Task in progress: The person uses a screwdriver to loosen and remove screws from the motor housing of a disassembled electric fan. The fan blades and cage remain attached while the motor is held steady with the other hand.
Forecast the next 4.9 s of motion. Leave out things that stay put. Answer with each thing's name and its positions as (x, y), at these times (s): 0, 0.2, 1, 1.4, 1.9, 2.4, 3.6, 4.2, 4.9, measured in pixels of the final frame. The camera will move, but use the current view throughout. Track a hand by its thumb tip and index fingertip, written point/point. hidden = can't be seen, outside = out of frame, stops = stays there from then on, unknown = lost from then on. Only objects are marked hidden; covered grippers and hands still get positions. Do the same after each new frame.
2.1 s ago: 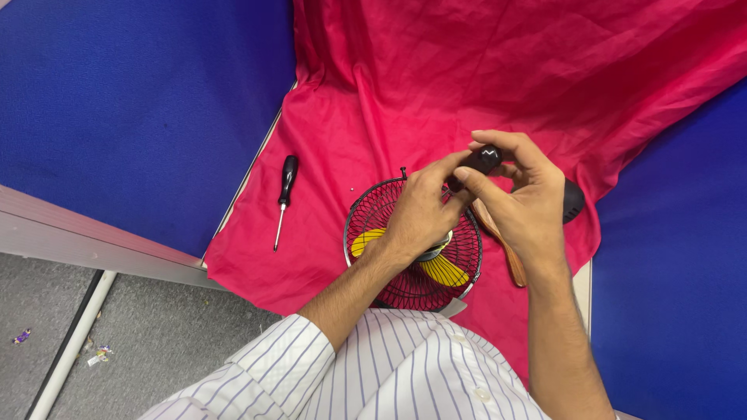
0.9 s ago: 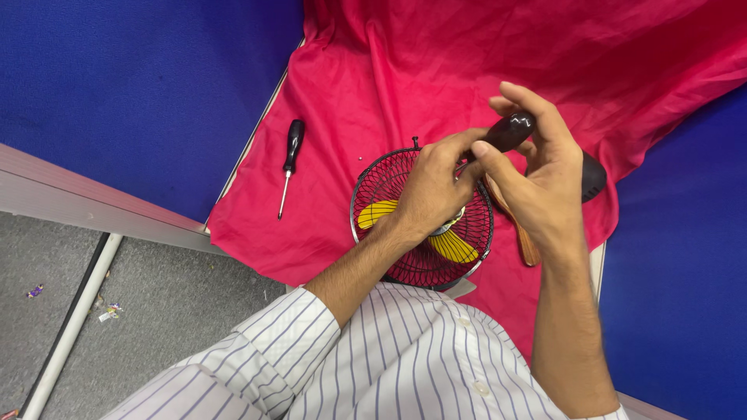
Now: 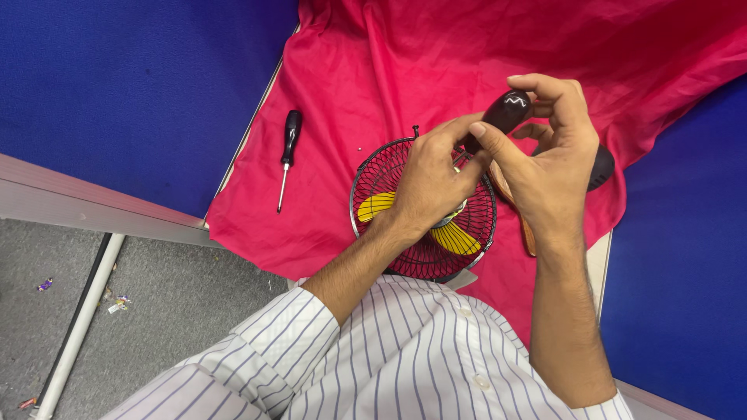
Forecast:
left hand: (490, 149)/(490, 115) (490, 148)/(493, 115) (484, 146)/(488, 111) (489, 149)/(492, 105) (488, 153)/(490, 117) (479, 149)/(489, 113) (472, 148)/(480, 111) (480, 159)/(488, 119) (473, 152)/(479, 121)
right hand: (474, 122)/(511, 74) (486, 138)/(509, 90) (483, 131)/(510, 80) (483, 127)/(503, 85) (473, 132)/(501, 81) (479, 136)/(502, 81) (474, 146)/(497, 85) (468, 134)/(497, 79) (473, 140)/(498, 85)

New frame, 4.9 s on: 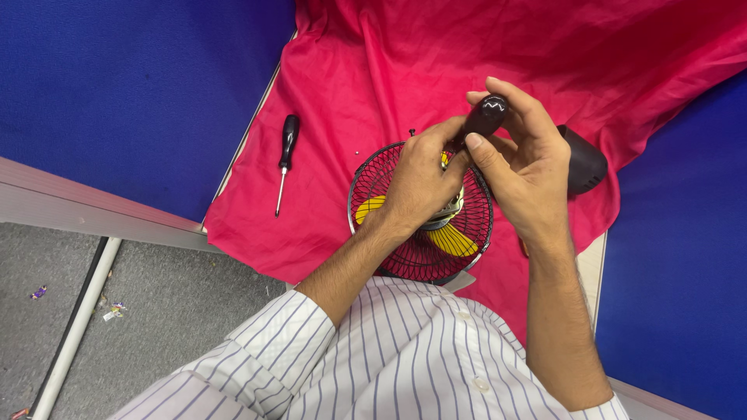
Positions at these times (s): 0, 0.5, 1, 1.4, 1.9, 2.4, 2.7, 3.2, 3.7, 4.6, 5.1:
large black-handled screwdriver: (476, 125) (475, 124) (480, 126) (476, 128) (480, 127) (486, 127) (487, 127) (488, 125) (481, 128) (503, 133) (526, 138)
left hand: (470, 153)/(475, 122) (478, 151)/(477, 119) (479, 148)/(479, 119) (476, 149)/(482, 122) (480, 149)/(486, 113) (479, 151)/(480, 121) (481, 151)/(482, 125) (479, 150)/(482, 123) (478, 153)/(480, 124) (479, 166)/(472, 130) (441, 144)/(450, 155)
right hand: (469, 141)/(493, 86) (469, 131)/(498, 82) (466, 135)/(494, 78) (469, 139)/(493, 87) (480, 135)/(498, 95) (466, 131)/(494, 82) (470, 121)/(491, 82) (471, 126)/(493, 77) (473, 132)/(494, 82) (486, 128)/(516, 80) (528, 115)/(555, 96)

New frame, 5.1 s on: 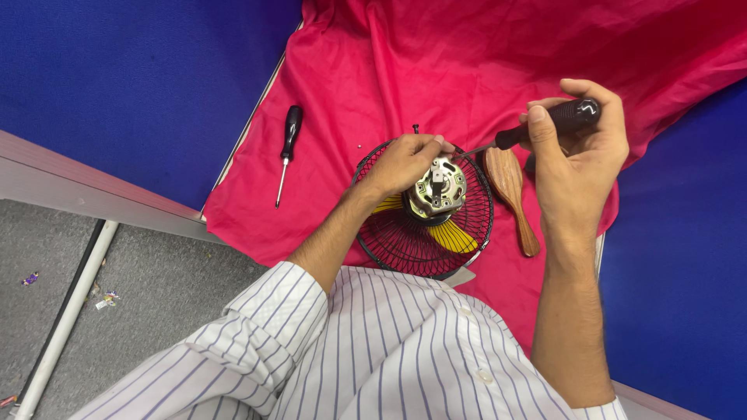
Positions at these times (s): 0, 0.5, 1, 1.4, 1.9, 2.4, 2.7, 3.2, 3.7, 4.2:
large black-handled screwdriver: (531, 129) (541, 131) (543, 140) (535, 142) (526, 146) (527, 146) (529, 146) (531, 145) (526, 145) (525, 146)
left hand: (444, 138)/(453, 150) (446, 148)/(451, 146) (446, 146)/(454, 147) (442, 155)/(454, 146) stops
right hand: (534, 107)/(561, 87) (549, 103)/(584, 80) (554, 115)/(588, 92) (543, 118)/(575, 100) (534, 122)/(565, 98) (539, 122)/(571, 99) (541, 120)/(572, 98) (541, 119)/(571, 103) (535, 122)/(567, 103) (534, 122)/(566, 99)

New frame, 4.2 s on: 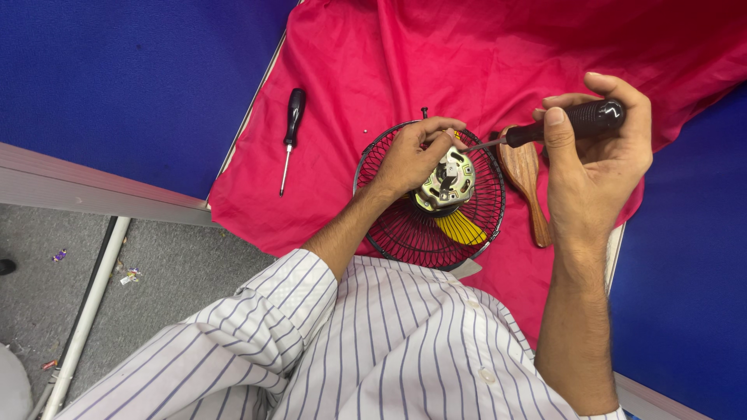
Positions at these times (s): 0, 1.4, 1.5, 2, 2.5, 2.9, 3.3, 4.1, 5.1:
large black-handled screwdriver: (540, 131) (530, 126) (529, 126) (534, 123) (533, 124) (526, 124) (526, 119) (520, 115) (594, 114)
left hand: (451, 133)/(463, 127) (454, 129)/(464, 129) (459, 131)/(466, 126) (467, 127)/(469, 124) (467, 128)/(468, 124) (458, 131)/(463, 125) (454, 129)/(461, 125) (452, 134)/(460, 127) (459, 139)/(448, 153)
right hand: (552, 104)/(590, 78) (529, 112)/(567, 80) (530, 114)/(568, 80) (536, 110)/(575, 77) (534, 107)/(573, 78) (523, 110)/(570, 66) (523, 108)/(581, 47) (516, 112)/(551, 64) (615, 100)/(692, 56)

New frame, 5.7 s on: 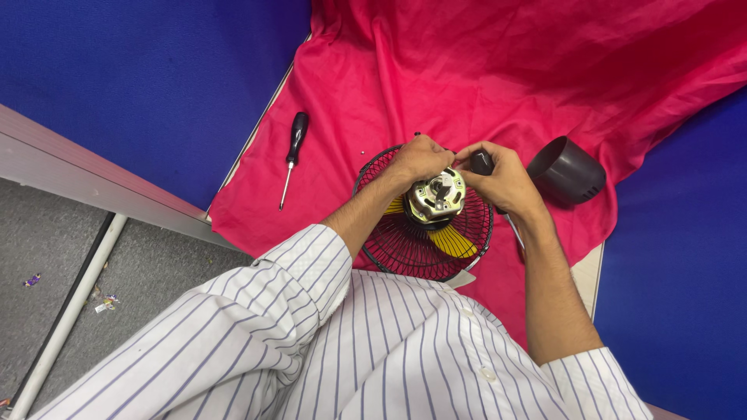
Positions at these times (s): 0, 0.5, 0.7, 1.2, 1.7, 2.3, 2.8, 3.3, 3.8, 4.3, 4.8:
large black-handled screwdriver: (490, 181) (487, 179) (485, 179) (486, 177) (489, 173) (495, 168) (471, 178) (475, 191) (475, 196) (491, 243) (492, 213)
small silver screw: hidden hidden hidden hidden (449, 162) (460, 150) (399, 145) (358, 155) (361, 154) stops
left hand: (448, 157)/(444, 171) (442, 158)/(442, 170) (441, 155)/(443, 161) (443, 161)/(443, 160) (445, 151)/(443, 155) (455, 152)/(454, 158) (394, 145)/(400, 138) (352, 158)/(351, 147) (356, 151)/(354, 145) (433, 166)/(439, 166) (424, 166)/(441, 163)
right hand: (460, 175)/(459, 160) (455, 171)/(453, 154) (455, 172)/(452, 157) (453, 170)/(455, 156) (456, 163)/(462, 151) (463, 153)/(472, 141) (439, 167)/(449, 159) (441, 172)/(452, 166) (444, 175)/(449, 170) (455, 205)/(455, 209) (462, 181)/(458, 183)

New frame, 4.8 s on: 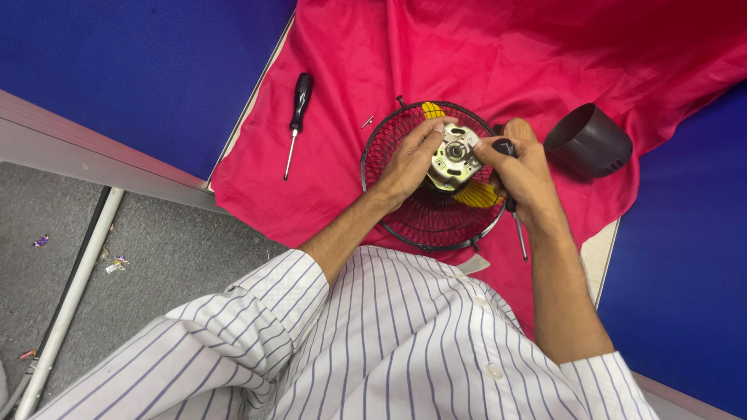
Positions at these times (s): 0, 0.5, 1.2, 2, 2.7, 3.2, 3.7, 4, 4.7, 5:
large black-handled screwdriver: (509, 183) (536, 142) (571, 139) (567, 147) (567, 154) (572, 147) (575, 153) (580, 148) (565, 134) (582, 143)
caged fan with yellow blades and exposed motor: (438, 174) (464, 157) (456, 166) (452, 169) (452, 169) (454, 168) stops
left hand: (436, 129)/(455, 126) (468, 173)/(454, 115) (488, 184)/(500, 128) (484, 186)/(495, 130) (484, 184)/(497, 130) (487, 185)/(499, 131) (488, 183)/(498, 131) stops
right hand: (478, 147)/(473, 149) (493, 111)/(495, 103) (683, 74)/(612, 126) (676, 83)/(603, 133) (674, 123)/(598, 139) (605, 97)/(617, 91) (605, 126)/(658, 142) (615, 117)/(663, 135) (589, 114)/(616, 81) (602, 125)/(645, 95)

